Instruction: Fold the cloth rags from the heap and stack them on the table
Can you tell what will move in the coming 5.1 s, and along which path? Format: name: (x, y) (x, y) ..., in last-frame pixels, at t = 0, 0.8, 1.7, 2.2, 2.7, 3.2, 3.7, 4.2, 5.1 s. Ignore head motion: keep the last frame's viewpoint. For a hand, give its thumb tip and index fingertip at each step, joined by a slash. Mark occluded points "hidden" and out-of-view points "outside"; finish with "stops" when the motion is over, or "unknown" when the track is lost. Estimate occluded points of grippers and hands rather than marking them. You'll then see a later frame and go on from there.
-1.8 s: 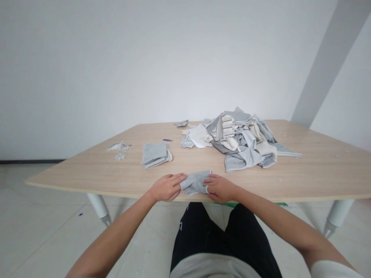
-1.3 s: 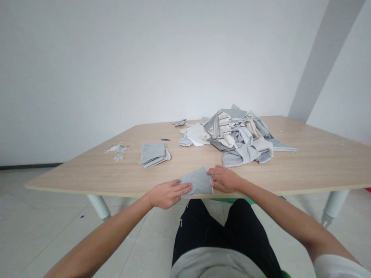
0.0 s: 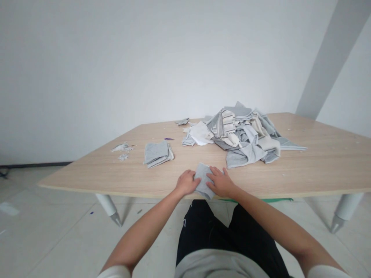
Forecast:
light grey cloth rag: (203, 180) (200, 177) (159, 149) stops
striped cloth rag: (224, 123) (224, 123) (224, 123) (224, 123) (224, 123) (224, 123) (223, 119) (198, 148) (222, 185)
left hand: (201, 177)/(197, 176) (195, 174)/(196, 176) (155, 148)/(144, 143) (163, 153)/(159, 149) (185, 162)/(187, 154) (205, 144)/(202, 138) (217, 128)/(218, 128) (201, 130)/(202, 130) (206, 156)/(207, 156)
right hand: (207, 183)/(207, 175) (208, 186)/(209, 173) (209, 193)/(210, 180) (210, 193)/(210, 180) (221, 203)/(213, 181) (230, 195)/(230, 174) (233, 195)/(230, 174) (228, 186)/(227, 170) (246, 173)/(240, 176)

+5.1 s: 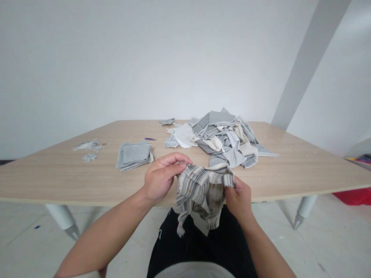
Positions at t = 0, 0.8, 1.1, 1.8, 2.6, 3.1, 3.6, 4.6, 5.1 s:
striped cloth rag: (202, 194) (183, 230) (182, 208) (173, 222) (198, 203) (198, 177) (195, 179) stops
right hand: (227, 181)/(221, 184) (209, 222)/(199, 213) (207, 217)/(202, 217) (198, 231)/(195, 218) (238, 184)/(236, 184) (237, 151)/(238, 153) (212, 158)/(215, 149) (206, 191)/(207, 180) (206, 191)/(206, 180)

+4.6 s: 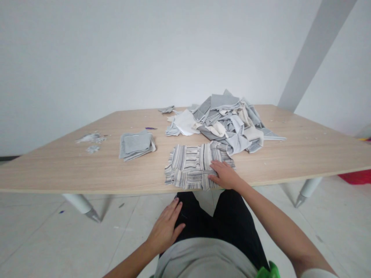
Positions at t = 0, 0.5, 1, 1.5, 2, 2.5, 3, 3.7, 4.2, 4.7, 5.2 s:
striped cloth rag: (197, 165) (197, 165) (197, 165) (197, 165) (197, 165) (197, 165) (198, 166) (194, 173) (179, 173) (173, 175) (170, 175)
left hand: (181, 225)/(182, 205) (166, 203)/(159, 194) (156, 216)/(152, 210) (172, 211)/(168, 219) (154, 212)/(155, 211) (152, 214)/(153, 213) (171, 190)/(170, 175) (165, 195)/(162, 175) (140, 192)/(151, 181) (141, 197)/(143, 178) (123, 204)/(124, 190)
right hand: (209, 177)/(209, 166) (209, 177)/(209, 166) (209, 177)/(209, 166) (210, 177)/(210, 166) (210, 177)/(210, 167) (210, 177)/(210, 167) (209, 193)/(208, 177) (215, 189)/(214, 170) (205, 182)/(208, 171) (186, 173)/(190, 160) (187, 173)/(190, 162)

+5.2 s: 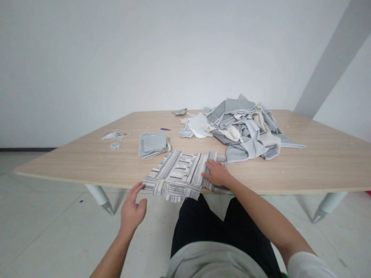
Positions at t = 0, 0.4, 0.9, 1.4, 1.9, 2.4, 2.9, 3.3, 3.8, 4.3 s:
striped cloth rag: (185, 175) (185, 175) (185, 174) (188, 174) (197, 173) (201, 171) (201, 173) (199, 174) (205, 173) (204, 172)
left hand: (143, 198)/(144, 185) (156, 177)/(147, 174) (157, 170)/(156, 173) (166, 162)/(166, 160) (197, 161)/(197, 158) (189, 184)/(194, 178) (189, 197)/(192, 196) (176, 190)/(182, 188) (189, 192)/(193, 178) (191, 185)/(190, 174)
right hand: (202, 174)/(205, 163) (203, 175)/(205, 164) (204, 174)/(205, 164) (204, 174)/(205, 165) (208, 175)/(205, 165) (211, 165)/(207, 165) (208, 163)/(208, 169) (207, 166)/(207, 166) (230, 171)/(232, 173) (226, 172)/(226, 176)

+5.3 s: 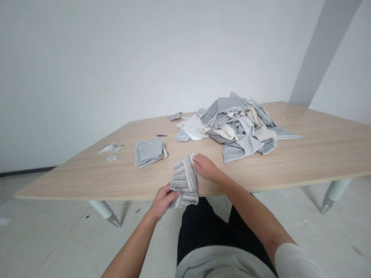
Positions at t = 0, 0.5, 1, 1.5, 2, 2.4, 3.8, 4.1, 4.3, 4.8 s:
striped cloth rag: (185, 181) (186, 185) (184, 185) (181, 174) (185, 168) (177, 145) (183, 175) (187, 173) (185, 173) (177, 172)
left hand: (180, 191)/(184, 186) (176, 179)/(176, 187) (178, 191)/(173, 205) (170, 172)/(164, 165) (178, 161)/(179, 152) (172, 151)/(174, 149) (181, 182)/(176, 181) (184, 177)/(182, 174) (178, 172)/(176, 170) (178, 176)/(180, 172)

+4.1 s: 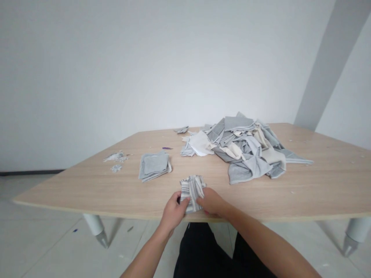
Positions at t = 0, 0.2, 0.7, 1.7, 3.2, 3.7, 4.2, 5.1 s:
striped cloth rag: (192, 192) (191, 193) (184, 191) (154, 160) stops
white cloth rag: (200, 143) (200, 143) (200, 143) (200, 143) (200, 143) (199, 139) (196, 152) (197, 150)
left hand: (189, 197)/(188, 193) (184, 191)/(181, 188) (184, 195)/(186, 191) (163, 168)/(165, 161) (205, 148)/(204, 149) (206, 148)/(205, 150) (195, 137)/(194, 141) (164, 84)/(166, 88)
right hand: (199, 200)/(197, 199) (198, 201)/(191, 192) unknown

